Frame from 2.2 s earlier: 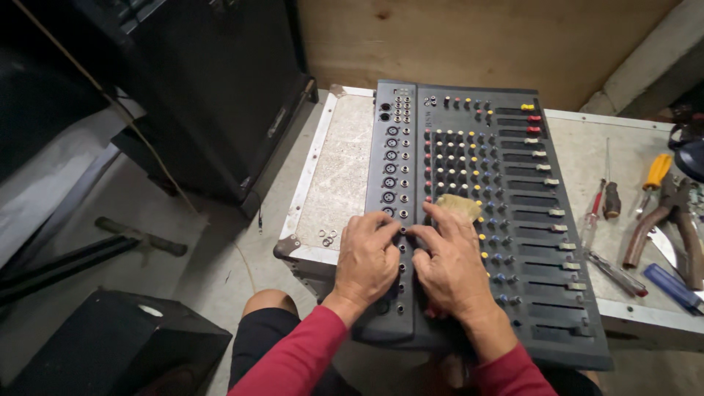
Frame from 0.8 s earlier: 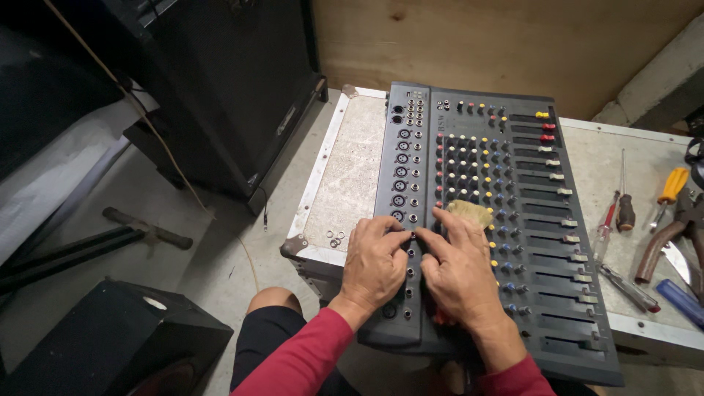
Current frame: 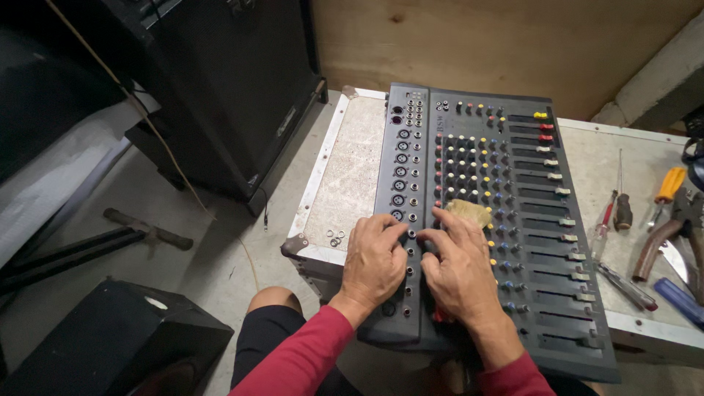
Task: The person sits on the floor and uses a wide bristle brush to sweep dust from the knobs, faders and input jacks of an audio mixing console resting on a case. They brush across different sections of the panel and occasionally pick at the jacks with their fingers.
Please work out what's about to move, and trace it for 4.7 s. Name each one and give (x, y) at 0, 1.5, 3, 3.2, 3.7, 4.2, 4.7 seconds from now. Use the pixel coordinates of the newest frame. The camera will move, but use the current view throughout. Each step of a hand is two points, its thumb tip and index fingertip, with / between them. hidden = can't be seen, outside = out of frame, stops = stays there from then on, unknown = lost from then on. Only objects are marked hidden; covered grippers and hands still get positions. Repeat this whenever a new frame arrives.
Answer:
wide bristle brush with red-tipped wooden handle: (469, 217) (469, 217) (458, 236) (470, 236) (518, 250) (479, 288) (480, 299)
small metal jack nut: (411, 233) (413, 225) hidden hidden (412, 267) (415, 272) (415, 274)
left hand: (395, 246)/(404, 227) (406, 231)/(411, 219) (415, 230)/(408, 224) (412, 229)/(408, 227) (408, 266)/(407, 265) (410, 276)/(408, 273) (409, 278)/(409, 277)
right hand: (431, 255)/(423, 235) (470, 275)/(451, 248) (452, 278)/(435, 259) (461, 272)/(458, 250) (527, 267)/(526, 248) (492, 305)/(495, 289) (489, 313)/(499, 302)

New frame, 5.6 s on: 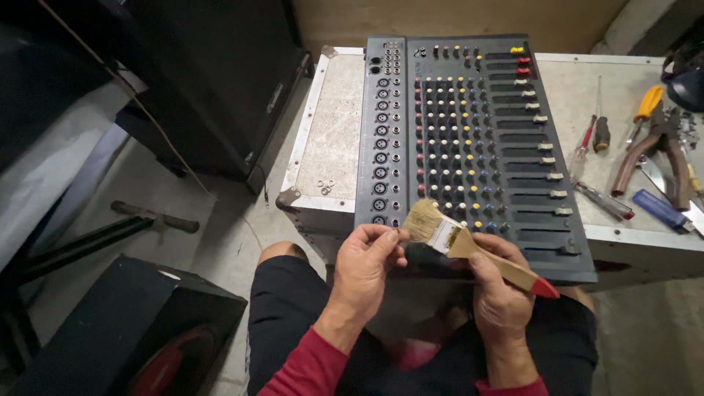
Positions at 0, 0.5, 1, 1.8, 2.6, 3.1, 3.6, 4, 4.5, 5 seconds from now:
wide bristle brush with red-tipped wooden handle: (462, 243) (445, 247) (481, 256) (474, 274) (474, 323) (474, 369) (488, 277) (482, 278) (501, 267) (482, 285)
small metal jack nut: (400, 232) (400, 231) (406, 237) (409, 241) (405, 240) (401, 237) (419, 257) (412, 251) (404, 244) (411, 248)
left hand: (390, 233)/(391, 233) (396, 231)/(399, 232) (392, 239)/(395, 238) (406, 239)/(403, 235) (398, 241)/(394, 238) (393, 237)/(389, 233) (416, 257)/(411, 250) (414, 261)/(409, 255) (398, 244)/(407, 240) (403, 246)/(408, 244)
right hand: (478, 255)/(479, 236) (451, 252)/(450, 230) (512, 259)/(493, 231) (502, 270)/(478, 248) unknown

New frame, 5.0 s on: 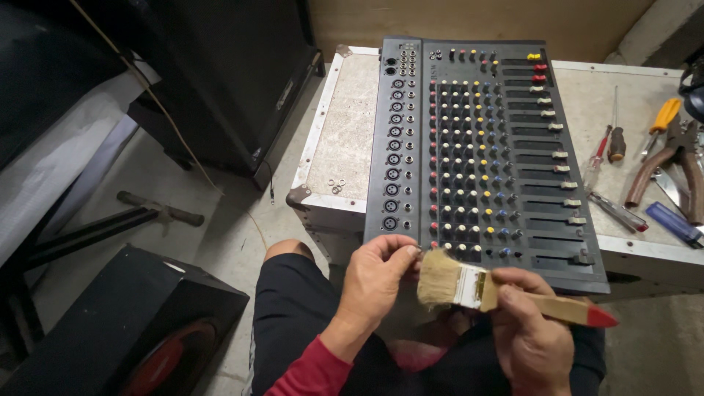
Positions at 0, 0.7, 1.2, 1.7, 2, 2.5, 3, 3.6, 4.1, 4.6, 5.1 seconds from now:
wide bristle brush with red-tipped wooden handle: (489, 291) (509, 275) (492, 287) (517, 274) (515, 275) (494, 291) (505, 287) (515, 272) (512, 274) (466, 296) (456, 300)
small metal jack nut: (419, 251) (415, 249) (425, 261) (414, 250) (409, 246) (419, 256) (423, 260) (421, 259) (421, 252) (409, 249) (405, 247)
left hand: (412, 248)/(417, 247) (405, 248)/(406, 248) (424, 258)/(430, 262) (401, 247)/(410, 251) (398, 244)/(406, 251) (407, 251)/(416, 259) (412, 256)/(419, 263) (409, 251)/(417, 258) (411, 254)/(413, 250) (403, 251)/(408, 249) (399, 247)/(403, 246)
right hand: (512, 290)/(502, 274) (534, 279)/(528, 261) (517, 287)/(512, 268) (547, 278)/(534, 260) (546, 276)/(530, 259) (522, 286)/(507, 273) (534, 284)/(519, 268) (545, 277)/(533, 258) (538, 282)/(530, 261) (474, 299)/(474, 280) (465, 300)/(461, 284)

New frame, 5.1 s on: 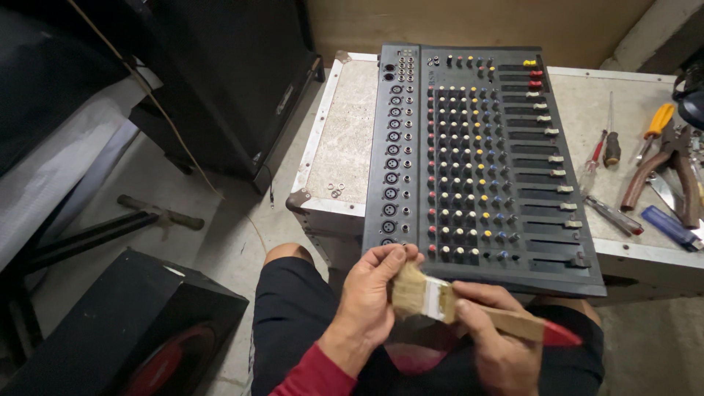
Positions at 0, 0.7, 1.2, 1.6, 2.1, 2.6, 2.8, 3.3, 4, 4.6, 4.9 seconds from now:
wide bristle brush with red-tipped wooden handle: (454, 304) (492, 292) (505, 295) (471, 312) (473, 319) (488, 303) (489, 303) (494, 301) stops
small metal jack nut: (404, 251) (402, 249) (416, 255) (412, 256) (416, 258) (414, 256) (412, 255) (410, 258) (418, 266) (412, 263) (410, 261)
left hand: (398, 251)/(402, 249) (391, 246)/(400, 254) (404, 255)/(412, 249) (400, 255)/(409, 252) (408, 256)/(413, 254) (401, 253)/(407, 251) (402, 253)/(406, 251) (403, 258)/(409, 251) (412, 266)/(414, 261) (405, 261)/(410, 257) (405, 260)/(409, 255)
right hand: (463, 303)/(459, 288) (508, 297)/(509, 281) (525, 302)/(528, 287) (485, 310)/(481, 295) (489, 310)/(482, 296) (512, 297)/(501, 286) (511, 296)/(502, 283) (518, 296)/(509, 285) (523, 295)/(514, 284) stops

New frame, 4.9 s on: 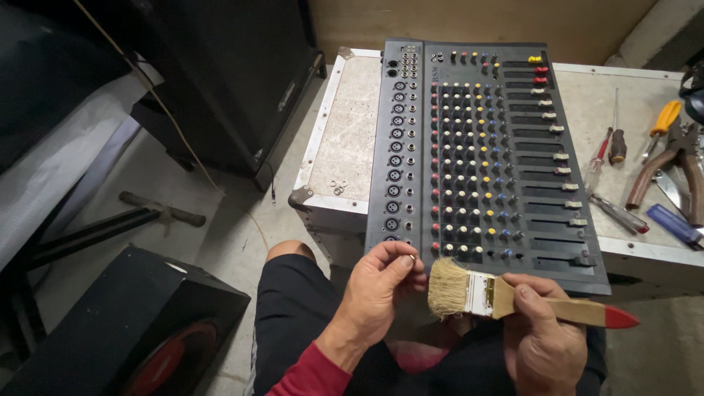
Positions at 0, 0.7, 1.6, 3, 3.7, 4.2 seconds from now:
wide bristle brush with red-tipped wooden handle: (502, 298) (484, 293) (500, 298) (501, 284) (506, 280) (522, 279)
small metal jack nut: (412, 259) (418, 264) (418, 262) (425, 267) (428, 269) (421, 263)
left hand: (407, 258)/(412, 252) (413, 264)/(418, 256) (412, 261)/(416, 257) (421, 268)/(426, 270) (423, 267)/(429, 270) (413, 261)/(419, 266)
right hand: (528, 289)/(515, 280) (508, 292)/(499, 280) (527, 288)/(510, 281) (529, 285)/(517, 272) (534, 284)/(523, 270) (556, 280)/(539, 266)

